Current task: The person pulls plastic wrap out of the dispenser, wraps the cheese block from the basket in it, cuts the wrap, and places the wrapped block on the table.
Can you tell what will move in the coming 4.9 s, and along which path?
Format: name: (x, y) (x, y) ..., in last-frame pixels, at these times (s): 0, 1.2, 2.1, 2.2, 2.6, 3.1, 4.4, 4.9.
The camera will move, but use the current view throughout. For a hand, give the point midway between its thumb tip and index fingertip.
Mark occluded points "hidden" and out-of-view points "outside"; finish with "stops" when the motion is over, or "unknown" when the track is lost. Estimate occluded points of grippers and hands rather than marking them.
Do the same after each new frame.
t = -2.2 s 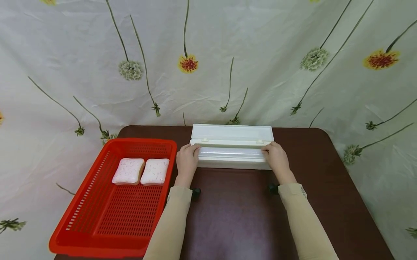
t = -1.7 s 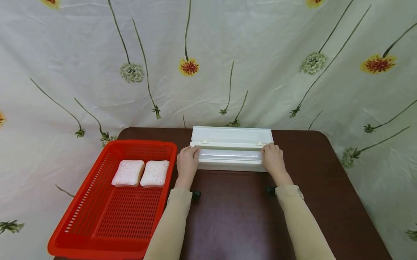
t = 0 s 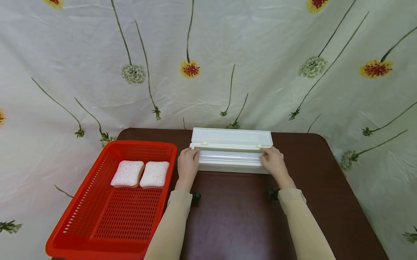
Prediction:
clear plastic wrap sheet: (231, 155) (233, 145) (237, 131) (238, 131) (238, 127) (239, 129) (246, 189) (243, 204)
left hand: (192, 151) (189, 136) (187, 111) (186, 108) (182, 104) (180, 104) (193, 215) (188, 240)
right hand: (252, 153) (259, 138) (276, 115) (278, 113) (285, 106) (293, 106) (304, 205) (294, 233)

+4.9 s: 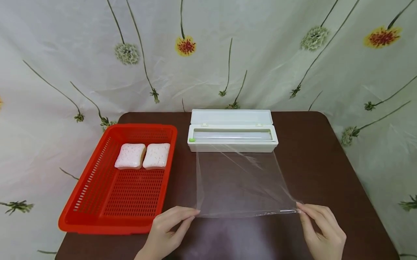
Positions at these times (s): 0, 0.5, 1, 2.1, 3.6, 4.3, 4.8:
clear plastic wrap sheet: (241, 181) (238, 184) (235, 187) (233, 189) stops
left hand: (188, 215) (185, 224) (185, 226) (187, 229) (168, 212) (135, 168) (126, 147)
right hand: (290, 207) (276, 220) (268, 222) (261, 227) (255, 230) stops

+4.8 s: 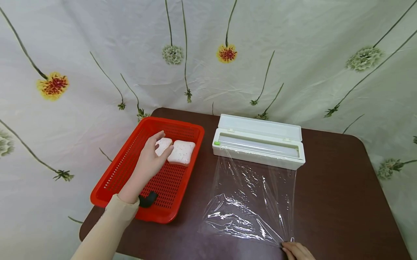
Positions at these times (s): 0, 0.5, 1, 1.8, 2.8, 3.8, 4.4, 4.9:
white speckled cheese block: (181, 152) (181, 152) (182, 152) (183, 152) (170, 138) (238, 188) (249, 194) (249, 196)
left hand: (160, 139) (165, 142) (173, 150) (176, 153) (160, 139) (225, 188) (238, 195) (238, 196)

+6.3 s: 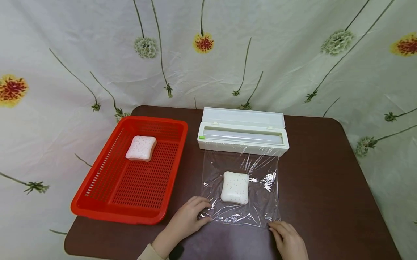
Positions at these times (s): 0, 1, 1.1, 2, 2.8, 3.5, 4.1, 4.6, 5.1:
left hand: (204, 213) (191, 212) (191, 210) (195, 193) (195, 186) (196, 188) (193, 183) (204, 194) (205, 196)
right hand: (262, 226) (265, 224) (265, 223) (268, 206) (266, 196) (264, 194) (269, 194) (256, 200) (254, 203)

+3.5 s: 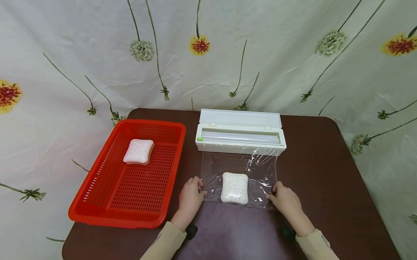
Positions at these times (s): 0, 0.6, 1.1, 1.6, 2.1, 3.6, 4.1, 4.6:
white speckled cheese block: (235, 188) (235, 188) (235, 188) (235, 188) (234, 188) (237, 174) (237, 163) (237, 158)
clear plastic wrap sheet: (238, 180) (239, 180) (238, 180) (238, 180) (238, 180) (239, 169) (240, 164) (240, 158)
left hand: (196, 189) (192, 185) (204, 196) (204, 197) (201, 194) (203, 169) (202, 155) (203, 149)
right hand: (263, 194) (268, 193) (255, 200) (254, 203) (252, 200) (261, 178) (263, 164) (263, 155)

